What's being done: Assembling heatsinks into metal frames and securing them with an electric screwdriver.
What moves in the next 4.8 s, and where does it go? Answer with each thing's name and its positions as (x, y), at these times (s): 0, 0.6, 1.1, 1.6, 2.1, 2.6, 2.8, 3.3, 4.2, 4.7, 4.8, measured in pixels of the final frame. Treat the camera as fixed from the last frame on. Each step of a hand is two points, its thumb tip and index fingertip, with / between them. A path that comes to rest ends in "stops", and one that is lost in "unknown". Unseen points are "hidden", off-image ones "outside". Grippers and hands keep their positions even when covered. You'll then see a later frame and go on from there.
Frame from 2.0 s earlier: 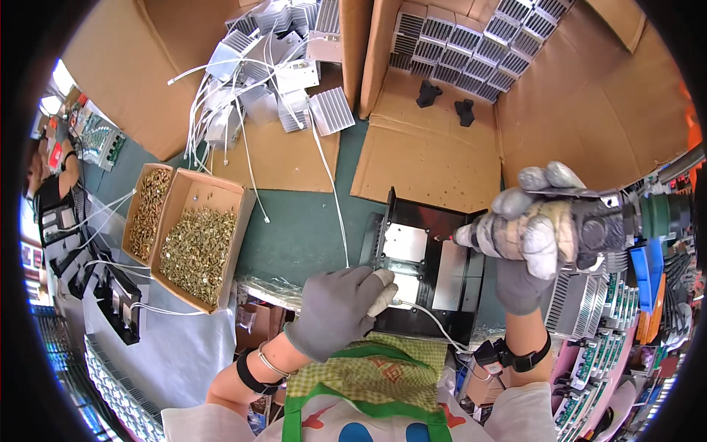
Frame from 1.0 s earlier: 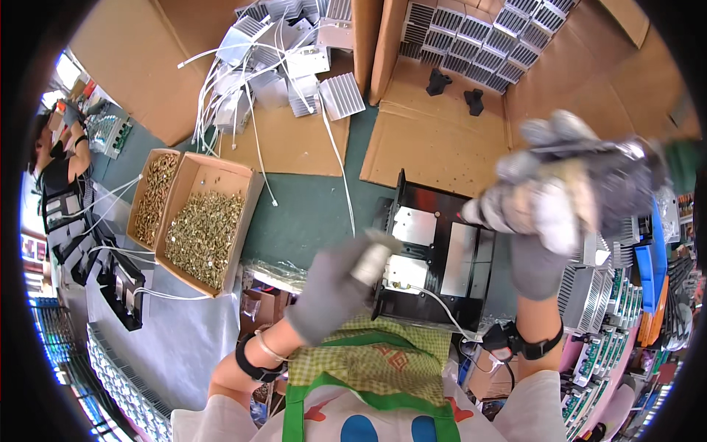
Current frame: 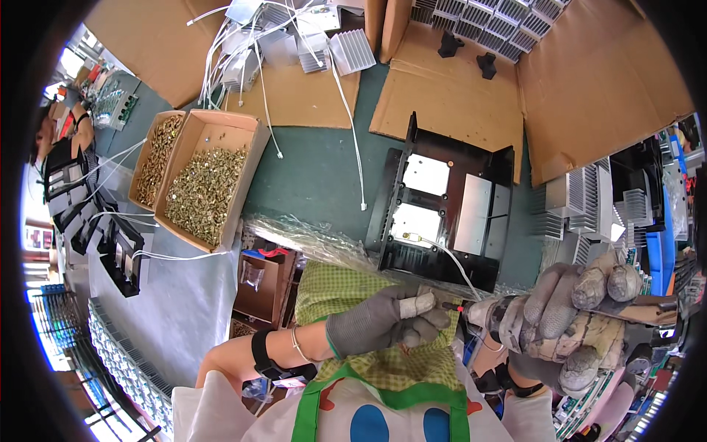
electric screwdriver: (574, 329) (558, 339) (563, 336) (559, 334) (567, 270) (559, 286) (564, 300) (554, 262) (570, 338) (580, 274) (578, 275)
left hand: (435, 296)/(448, 306) (433, 281)/(447, 305) (431, 280)/(433, 315) (442, 274)/(443, 313) (446, 288)/(458, 274) (437, 274)/(465, 286) (436, 263)/(465, 284) (448, 303)/(452, 311) (441, 283)/(450, 313) (441, 314)/(455, 317) (442, 317)/(455, 317)
right hand: (553, 380)/(601, 263) (536, 382)/(595, 279) (538, 395)/(601, 294) (534, 394)/(598, 286) (565, 306)/(582, 198) (580, 327)/(598, 216) (588, 343)/(608, 235) (539, 281)/(557, 190) (558, 395)/(603, 285) (570, 299)/(593, 208) (582, 281)/(588, 203)

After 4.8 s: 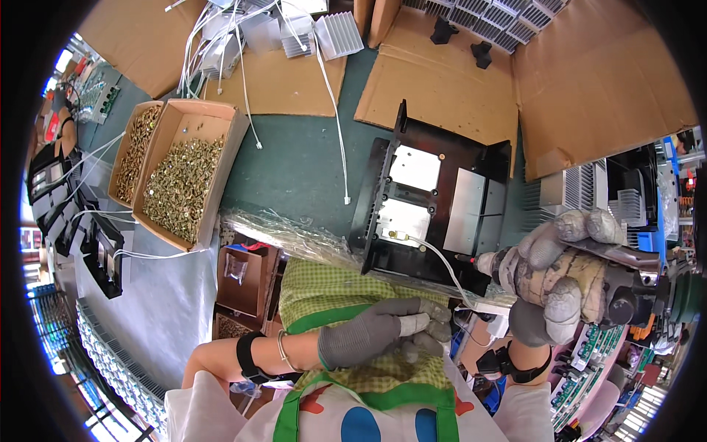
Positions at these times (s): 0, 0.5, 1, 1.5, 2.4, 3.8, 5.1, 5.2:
electric screwdriver: (577, 283) (571, 295) (569, 351) (582, 305) (590, 166) (517, 251) (556, 240) (544, 174)
left hand: (430, 318)/(444, 317) (435, 295)/(433, 315) (434, 288)/(436, 326) (435, 307)/(446, 330) (413, 319)/(425, 320) (389, 311)/(414, 310) (396, 301)/(426, 310) (398, 311)/(423, 312)
right hand: (581, 289)/(590, 207) (534, 329)/(585, 222) (574, 397)/(626, 272) (601, 342)/(636, 225) (610, 153)/(588, 95) (463, 290)/(507, 128) (544, 322)/(556, 146) (492, 231)/(506, 78)

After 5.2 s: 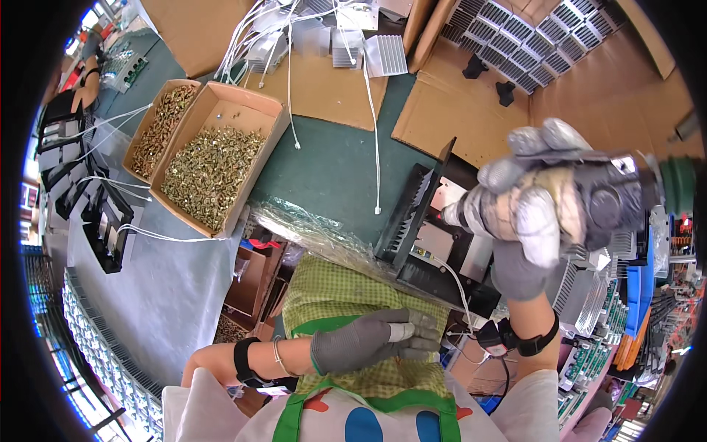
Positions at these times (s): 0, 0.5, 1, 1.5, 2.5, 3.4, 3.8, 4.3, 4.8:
electric screwdriver: (569, 202) (540, 186) (544, 183) (580, 326) (574, 325) (539, 166) (562, 200) (543, 165) (589, 336)
left hand: (415, 317)/(434, 321) (413, 307)/(424, 313) (424, 300)/(434, 302) (423, 277)/(435, 315) (428, 277)/(441, 317) (419, 316)/(433, 316) (427, 307)/(449, 306) (437, 304)/(439, 318) (433, 292)/(444, 315)
right hand: (531, 239)/(551, 132) (451, 194)/(484, 127) (489, 196)/(505, 120) (587, 379)/(610, 282) (577, 385)/(610, 285) (493, 150)/(477, 116) (509, 194)/(525, 126) (513, 163)/(498, 111) (605, 379)/(620, 277)

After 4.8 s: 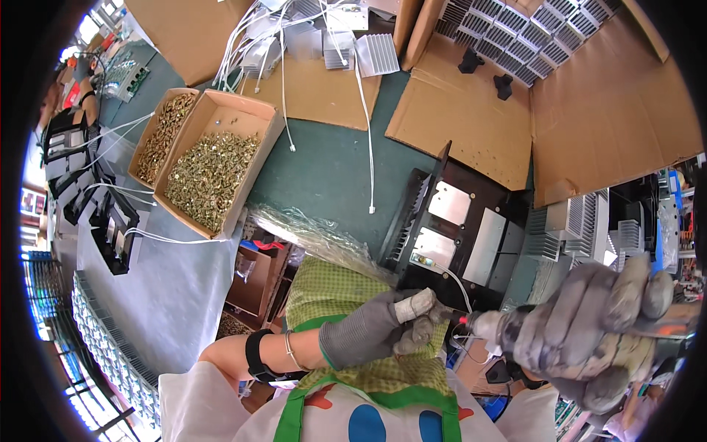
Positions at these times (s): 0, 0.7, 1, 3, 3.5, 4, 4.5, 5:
electric screwdriver: (580, 340) (590, 190) (554, 118) (609, 151) (558, 125) (556, 114) (570, 143) (582, 148)
black metal frame with heatsinks: (462, 234) (462, 234) (462, 234) (465, 236) (460, 238) (452, 242) (461, 239) (476, 255)
left hand: (426, 290)/(439, 314) (419, 295)/(439, 327) (261, 200)/(285, 199) (415, 159)/(431, 148) (417, 167)/(423, 151) (406, 170)/(414, 159) (418, 166)/(432, 151) (429, 169)/(437, 146)
right hand: (596, 391)/(617, 275) (597, 178)/(553, 202) (516, 117)/(499, 84) (573, 127)/(563, 110) (477, 143)/(501, 108) (553, 122)/(504, 89) (571, 169)/(577, 151) (574, 217)/(550, 231)

